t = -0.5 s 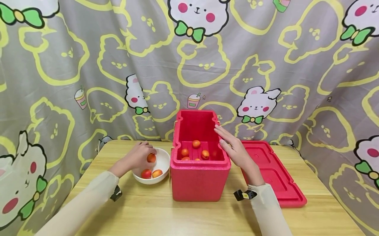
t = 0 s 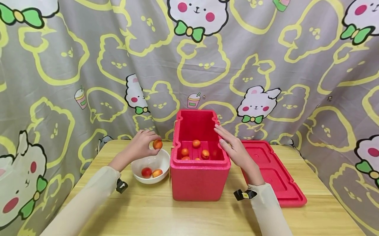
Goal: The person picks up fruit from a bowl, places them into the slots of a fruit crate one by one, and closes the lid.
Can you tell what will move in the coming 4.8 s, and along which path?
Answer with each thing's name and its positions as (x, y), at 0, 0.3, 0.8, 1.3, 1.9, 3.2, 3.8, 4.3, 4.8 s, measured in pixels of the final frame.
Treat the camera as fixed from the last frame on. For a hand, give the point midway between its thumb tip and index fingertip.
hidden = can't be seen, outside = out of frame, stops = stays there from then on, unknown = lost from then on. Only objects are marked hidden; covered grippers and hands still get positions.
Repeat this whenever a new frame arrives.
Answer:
small orange-red fruit: (158, 144) (162, 136) (169, 123) (185, 128) (190, 145) hidden hidden hidden hidden
left hand: (160, 146) (163, 137) (171, 124) (187, 130) (192, 135) (169, 137) (161, 164) (160, 169) (161, 170)

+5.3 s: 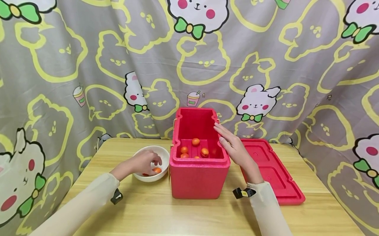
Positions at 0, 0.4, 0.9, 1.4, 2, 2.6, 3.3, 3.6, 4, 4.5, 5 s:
small orange-yellow oval fruit: (157, 170) (157, 169) (158, 161) (160, 148) (165, 130) (179, 126) (185, 131) hidden hidden hidden hidden
left hand: (158, 170) (158, 170) (159, 163) (161, 150) (166, 132) (179, 127) (186, 133) (186, 132) (179, 128) (162, 144) (158, 157)

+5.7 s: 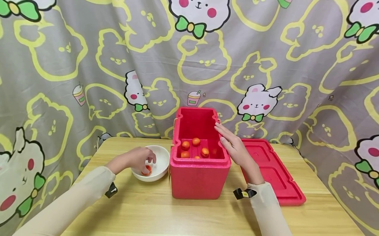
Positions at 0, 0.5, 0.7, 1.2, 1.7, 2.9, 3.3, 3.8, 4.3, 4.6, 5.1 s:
small red-orange fruit: (146, 170) (147, 168) (146, 168) (149, 167) (153, 160) (156, 139) (155, 133) (158, 120) (171, 119) (175, 121) (180, 124)
left hand: (150, 169) (147, 169) (146, 170) (148, 169) (153, 162) (158, 141) (156, 135) (160, 122) (173, 120) (177, 123) (182, 125)

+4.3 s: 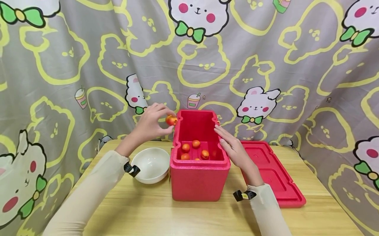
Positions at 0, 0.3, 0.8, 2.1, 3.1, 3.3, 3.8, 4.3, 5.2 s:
small red-orange fruit: (171, 121) (175, 123) (180, 125) (190, 134) hidden hidden hidden hidden hidden
left hand: (173, 122) (177, 125) (182, 126) (192, 137) (193, 138) (193, 136) (208, 126) (258, 141) (250, 174)
right hand: (218, 136) (218, 136) (217, 136) (218, 136) (218, 136) (218, 136) (228, 127) (264, 123) (284, 166)

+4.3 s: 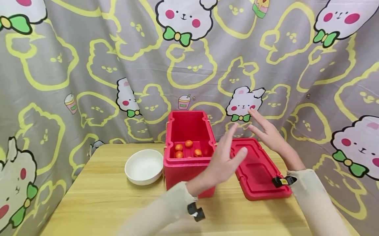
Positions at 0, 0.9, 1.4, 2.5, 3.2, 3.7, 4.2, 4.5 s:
red foam crate lid: (256, 167) (256, 167) (255, 165) (257, 142) (247, 105) (225, 80) (200, 73) (194, 76)
left hand: (243, 135) (240, 169) (242, 171) (250, 154) (234, 123) (198, 96) (169, 83) (165, 84)
right hand: (250, 120) (271, 160) (271, 165) (275, 143) (268, 114) (251, 91) (229, 87) (223, 87)

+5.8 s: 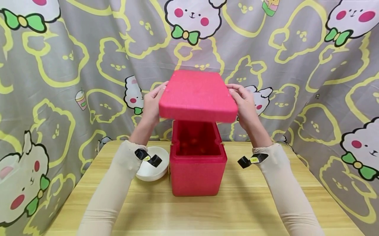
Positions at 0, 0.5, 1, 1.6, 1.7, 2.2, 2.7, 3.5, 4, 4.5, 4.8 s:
red foam crate lid: (197, 95) (198, 94) (197, 100) (196, 118) (196, 122) (197, 128) stops
left hand: (167, 84) (173, 82) (181, 95) (182, 112) (182, 115) (182, 123) (181, 123) stops
right hand: (228, 88) (223, 87) (216, 95) (213, 113) (212, 117) (213, 124) (214, 126) (213, 127) stops

